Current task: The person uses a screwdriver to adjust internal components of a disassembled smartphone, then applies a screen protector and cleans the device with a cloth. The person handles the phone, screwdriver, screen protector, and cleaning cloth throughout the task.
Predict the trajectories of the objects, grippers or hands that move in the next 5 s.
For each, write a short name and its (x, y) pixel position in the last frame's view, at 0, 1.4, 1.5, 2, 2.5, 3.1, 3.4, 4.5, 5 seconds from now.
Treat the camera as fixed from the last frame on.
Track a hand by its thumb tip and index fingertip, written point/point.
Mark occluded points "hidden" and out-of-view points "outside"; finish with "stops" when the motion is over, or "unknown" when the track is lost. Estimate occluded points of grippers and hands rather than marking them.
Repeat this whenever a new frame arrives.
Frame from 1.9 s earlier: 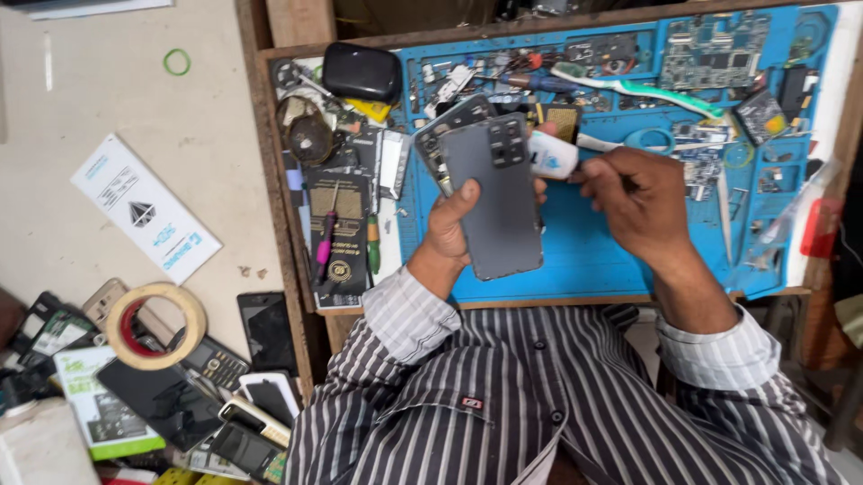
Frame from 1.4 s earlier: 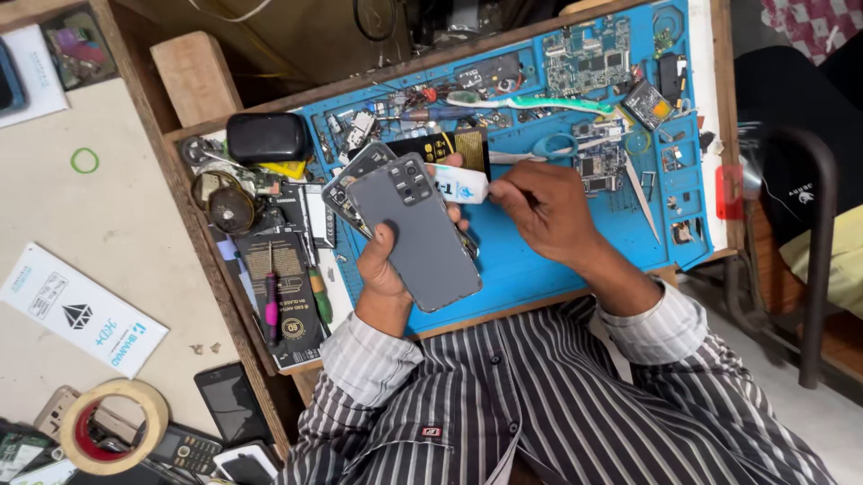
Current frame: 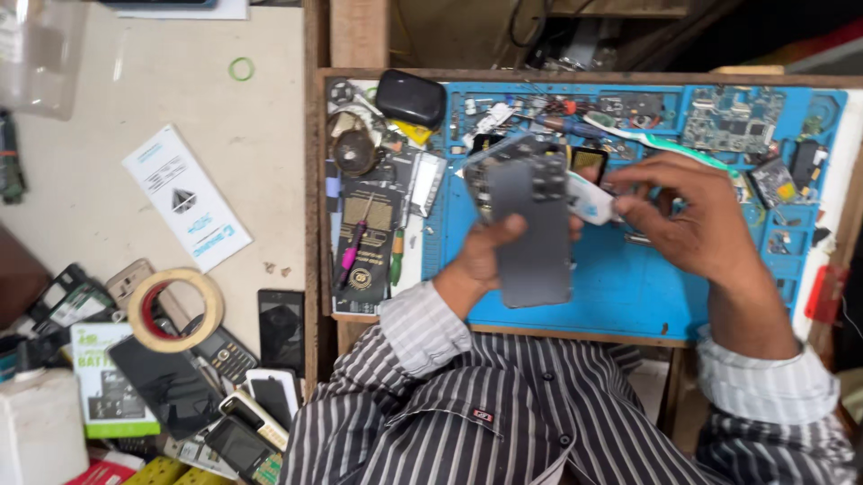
left hand: (518, 217)/(565, 195) (459, 213)/(542, 170) (475, 219)/(538, 163) (513, 235)/(544, 172) (503, 257)/(538, 167) (508, 260)/(539, 168) (506, 265)/(535, 165) (501, 259)/(532, 174) (498, 256)/(531, 171)
right hand: (619, 207)/(619, 182) (782, 199)/(706, 193) (775, 201)/(704, 199) (593, 252)/(568, 197) (544, 256)/(534, 202) (534, 252)/(532, 207) (537, 240)/(535, 198) (568, 212)/(570, 170) (574, 208)/(579, 170)

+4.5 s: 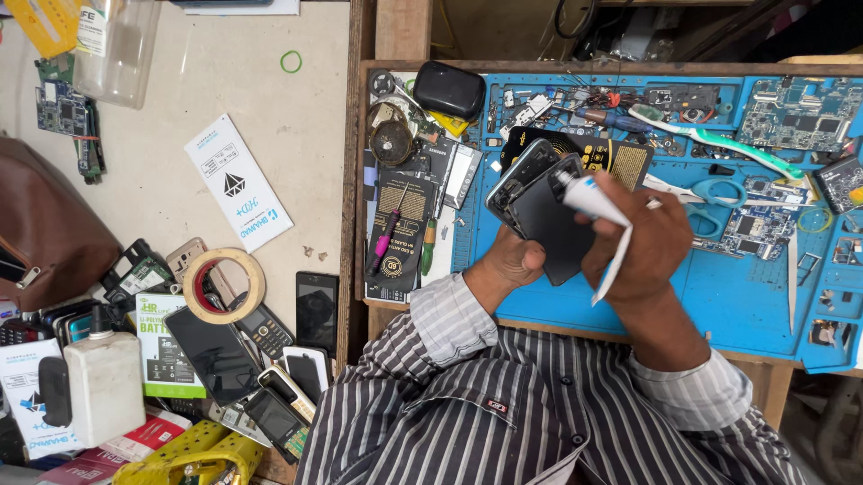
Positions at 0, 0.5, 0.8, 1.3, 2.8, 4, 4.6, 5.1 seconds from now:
left hand: (528, 259)/(568, 175) (525, 255)/(566, 172) (525, 253)/(569, 176) (525, 237)/(555, 160) (574, 186)/(627, 214) (568, 189)/(614, 184) (569, 188)/(614, 199) (570, 185)/(618, 200)
right hand: (598, 215)/(603, 172) (604, 211)/(612, 172) (611, 211)/(614, 170) (637, 225)/(709, 179) (647, 298)/(679, 238) (551, 276)/(556, 237) (569, 259)/(574, 225) (581, 260)/(584, 222)

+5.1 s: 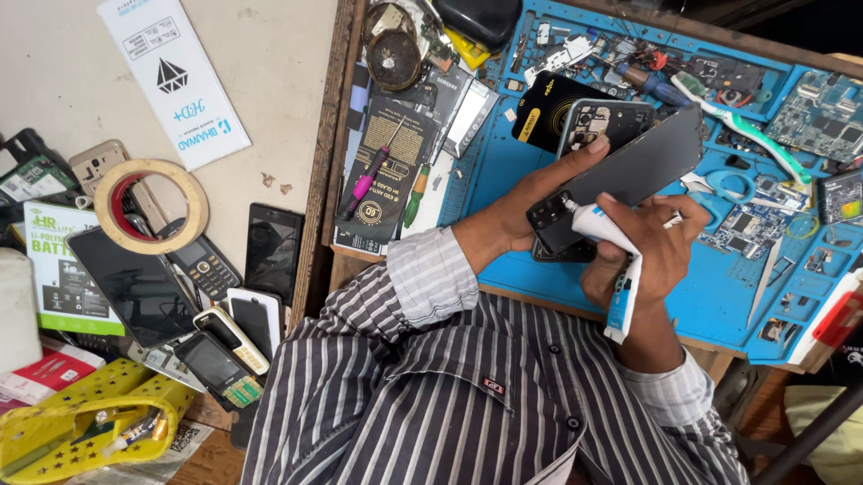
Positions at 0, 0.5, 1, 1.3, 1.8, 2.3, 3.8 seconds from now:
left hand: (594, 143)/(636, 168) (594, 145)/(638, 169) (590, 145)/(629, 170) (591, 145)/(628, 176) (586, 146)/(627, 177) (591, 150)/(630, 188) (598, 153)/(646, 186)
right hand: (606, 237)/(609, 191) (621, 220)/(623, 182) (619, 218)/(622, 178) (617, 220)/(619, 183) (646, 211)/(645, 171) (670, 199)/(665, 164) (698, 197)/(699, 160)

